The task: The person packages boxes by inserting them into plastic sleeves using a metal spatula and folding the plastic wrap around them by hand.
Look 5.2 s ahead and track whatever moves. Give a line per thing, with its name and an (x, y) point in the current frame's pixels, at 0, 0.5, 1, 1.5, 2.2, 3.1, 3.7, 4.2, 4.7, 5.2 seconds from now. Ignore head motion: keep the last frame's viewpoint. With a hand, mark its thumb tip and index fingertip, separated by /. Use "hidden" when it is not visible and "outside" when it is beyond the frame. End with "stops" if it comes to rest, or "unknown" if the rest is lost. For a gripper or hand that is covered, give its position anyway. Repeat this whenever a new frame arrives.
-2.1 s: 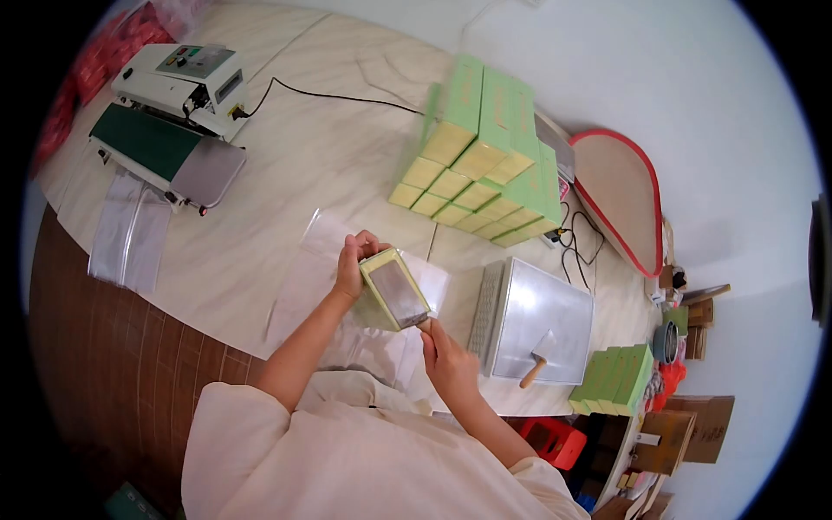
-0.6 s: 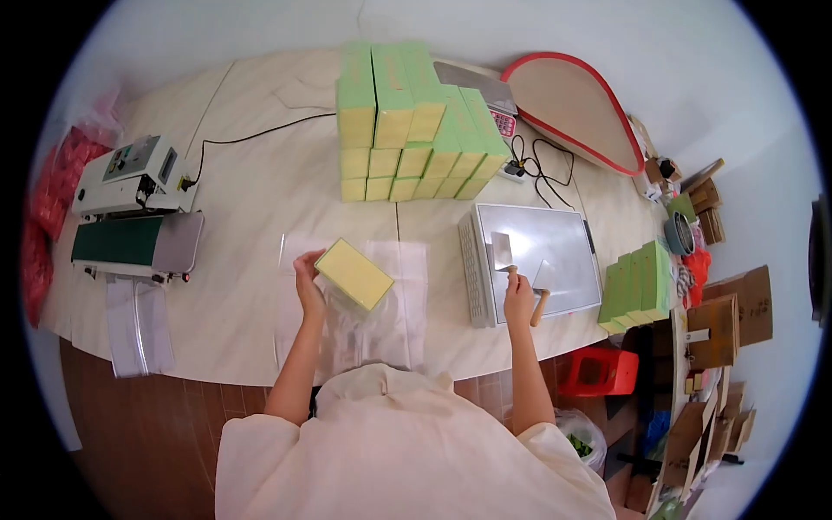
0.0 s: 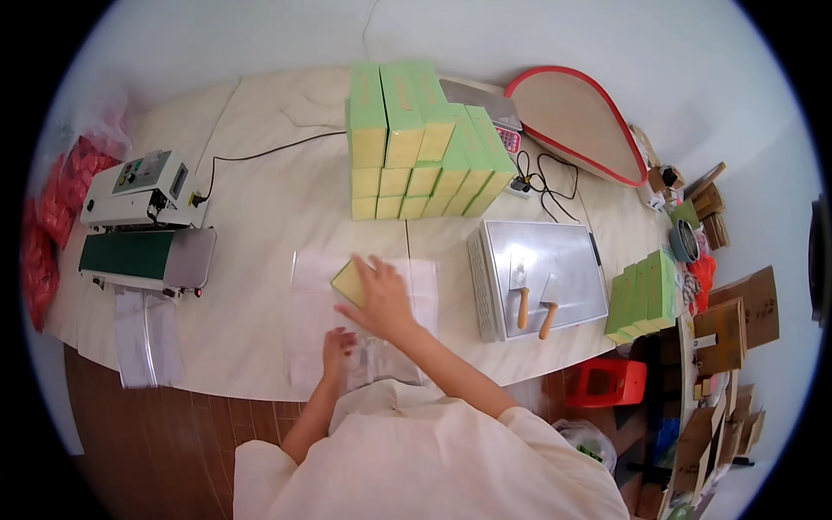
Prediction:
green and yellow box in plastic wrap: (356, 286) (338, 296) (364, 304) (460, 321) (455, 330) (479, 331) (489, 330) (415, 310) (418, 313) (431, 321)
left hand: (328, 328)/(344, 329) (290, 292)/(323, 277) (320, 301)/(322, 288) (344, 330)/(313, 312) (308, 347)/(280, 344) (387, 345)/(384, 329) (406, 355)/(407, 343) (377, 351)/(366, 328) (447, 346)/(442, 328) (463, 316)/(475, 311)
right hand: (350, 298)/(366, 253) (386, 345)/(393, 302) (391, 339)/(409, 304) (446, 350)/(458, 331) (442, 360)/(461, 338) (462, 359)/(479, 343) (468, 353)/(483, 338) (421, 338)/(434, 310) (472, 340)/(484, 314) (553, 321)/(563, 323)

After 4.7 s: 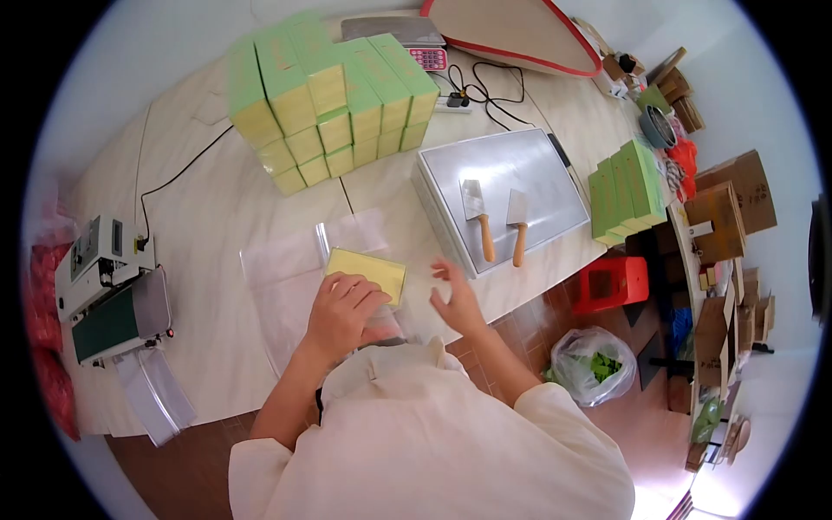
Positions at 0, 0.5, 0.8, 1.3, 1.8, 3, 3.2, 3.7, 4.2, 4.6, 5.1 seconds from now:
green and yellow box in plastic wrap: (365, 279) (398, 285) (392, 284) (380, 277) (400, 286) (376, 280) (373, 282) (374, 280) (376, 279) stops
metal spatula with wooden handle: (519, 220) (519, 220) (519, 218) (519, 217) (508, 236) (426, 294) (433, 296) (437, 296) (439, 295) (436, 295) (431, 295)
left hand: (391, 318)/(381, 299) (398, 280)/(409, 272) (399, 264)/(406, 261) (396, 313)/(399, 299) (408, 268)/(416, 270) (368, 274)/(377, 265) (368, 267)/(382, 256) (372, 256)/(372, 252) (384, 239)/(385, 237) (394, 264)/(393, 247) (384, 267)/(379, 259)
right hand: (433, 292)/(437, 260) (524, 245)/(537, 243) (515, 243)/(526, 244) (513, 243)/(524, 243) (521, 266)/(524, 264) (462, 306)/(465, 298) (470, 307)/(473, 300) (474, 310)/(477, 299) (473, 310)/(478, 301) (472, 309)/(476, 301) (469, 311)/(471, 301)

